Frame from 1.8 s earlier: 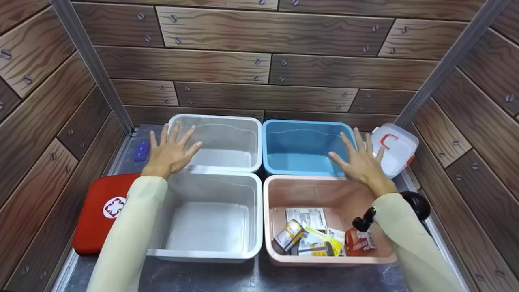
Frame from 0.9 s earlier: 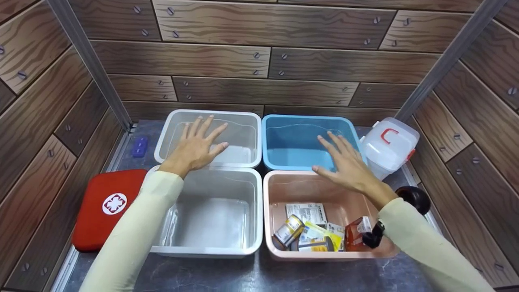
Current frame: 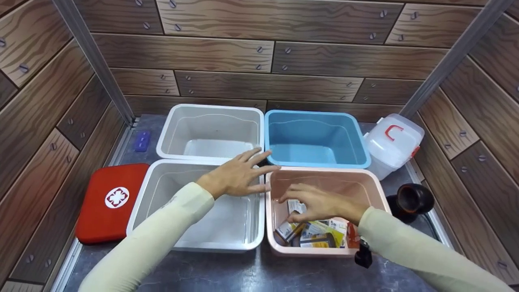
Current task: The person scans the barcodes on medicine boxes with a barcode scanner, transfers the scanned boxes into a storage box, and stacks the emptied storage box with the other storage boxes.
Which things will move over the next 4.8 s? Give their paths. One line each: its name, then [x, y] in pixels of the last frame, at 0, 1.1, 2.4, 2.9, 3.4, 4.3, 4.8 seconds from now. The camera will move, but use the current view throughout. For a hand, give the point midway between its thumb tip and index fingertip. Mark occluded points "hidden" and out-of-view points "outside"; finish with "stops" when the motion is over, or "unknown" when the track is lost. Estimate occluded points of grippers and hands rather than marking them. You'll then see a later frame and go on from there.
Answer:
pill bottle with gray cap and yellow-white label: [287, 230] [289, 224] [318, 210] [335, 196] [357, 183] [411, 213] [411, 218]
right hand: [290, 213] [298, 226] [318, 211] [340, 195] [367, 186] [418, 212] [419, 219]

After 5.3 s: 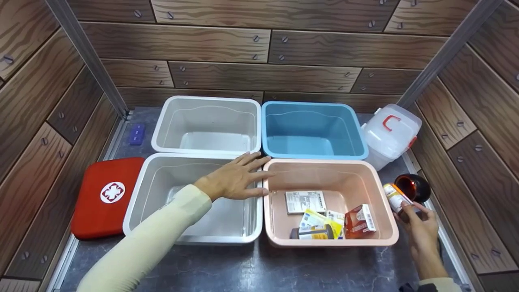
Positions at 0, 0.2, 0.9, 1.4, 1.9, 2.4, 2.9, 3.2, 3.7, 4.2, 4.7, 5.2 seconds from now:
pill bottle with gray cap and yellow-white label: [401, 202] [399, 200] [399, 192] [397, 190] [395, 193] [398, 188] [382, 142] [354, 129] [316, 127] [293, 141] [288, 145] [288, 145]
right hand: [410, 204] [408, 202] [402, 195] [403, 191] [400, 194] [405, 187] [393, 143] [365, 129] [326, 127] [304, 139] [314, 131] [316, 146]

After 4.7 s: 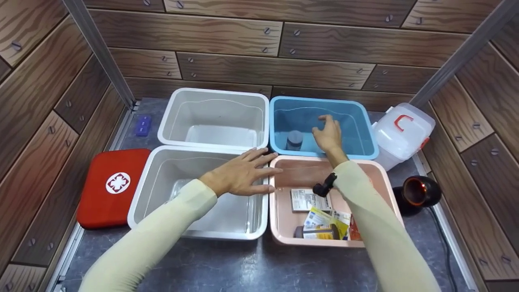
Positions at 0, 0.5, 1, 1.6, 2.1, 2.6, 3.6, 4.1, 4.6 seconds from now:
yellow and white medicine box: [325, 221] [325, 221] [325, 221] [325, 222] [319, 188] [340, 171] [404, 169] [395, 182] [393, 187]
right hand: [323, 129] [325, 144] [318, 201] [331, 221] [329, 189] [352, 173] [417, 174] [400, 189] [395, 195]

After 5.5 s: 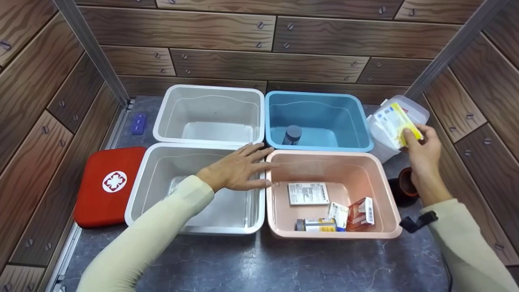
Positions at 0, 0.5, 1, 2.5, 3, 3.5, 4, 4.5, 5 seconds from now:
yellow and white medicine box: [398, 126] [335, 89] [269, 90] [237, 137] stops
pill bottle with gray cap and yellow-white label: [316, 225] [316, 225] [316, 225] [316, 225] [316, 225] [316, 225] [312, 209] [321, 166] [323, 168]
right hand: [408, 132] [348, 94] [283, 94] [291, 139] [316, 201] [325, 228] [323, 209] [333, 167] [330, 165]

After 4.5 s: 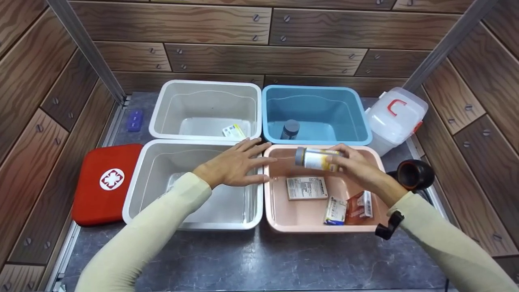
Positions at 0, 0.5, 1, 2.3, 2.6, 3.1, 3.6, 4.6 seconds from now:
pill bottle with gray cap and yellow-white label: [319, 160] [321, 162] [324, 164] [410, 164] [403, 191] [398, 194] [396, 187] [401, 170]
right hand: [331, 161] [328, 159] [329, 162] [410, 166] [403, 191] [404, 195] [404, 188] [406, 170]

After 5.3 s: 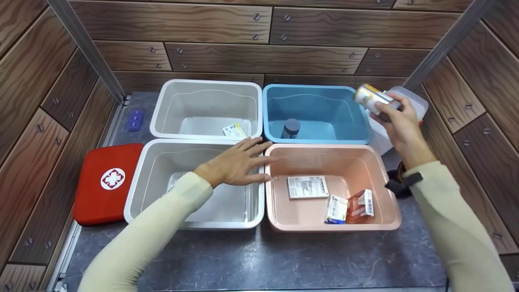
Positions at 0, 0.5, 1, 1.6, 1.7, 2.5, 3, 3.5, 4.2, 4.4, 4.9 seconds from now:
pill bottle with gray cap and yellow-white label: [377, 101] [325, 111] [304, 120] [297, 113] stops
flat white medicine box with black print: [307, 187] [307, 187] [307, 187] [307, 187] [307, 187] [307, 187] [307, 187] [305, 192] [293, 185] [298, 172] [343, 156]
right hand: [383, 105] [333, 111] [317, 118] [312, 117] [313, 118] [307, 177] [317, 187] [311, 191] [312, 188] [315, 178] [358, 160]

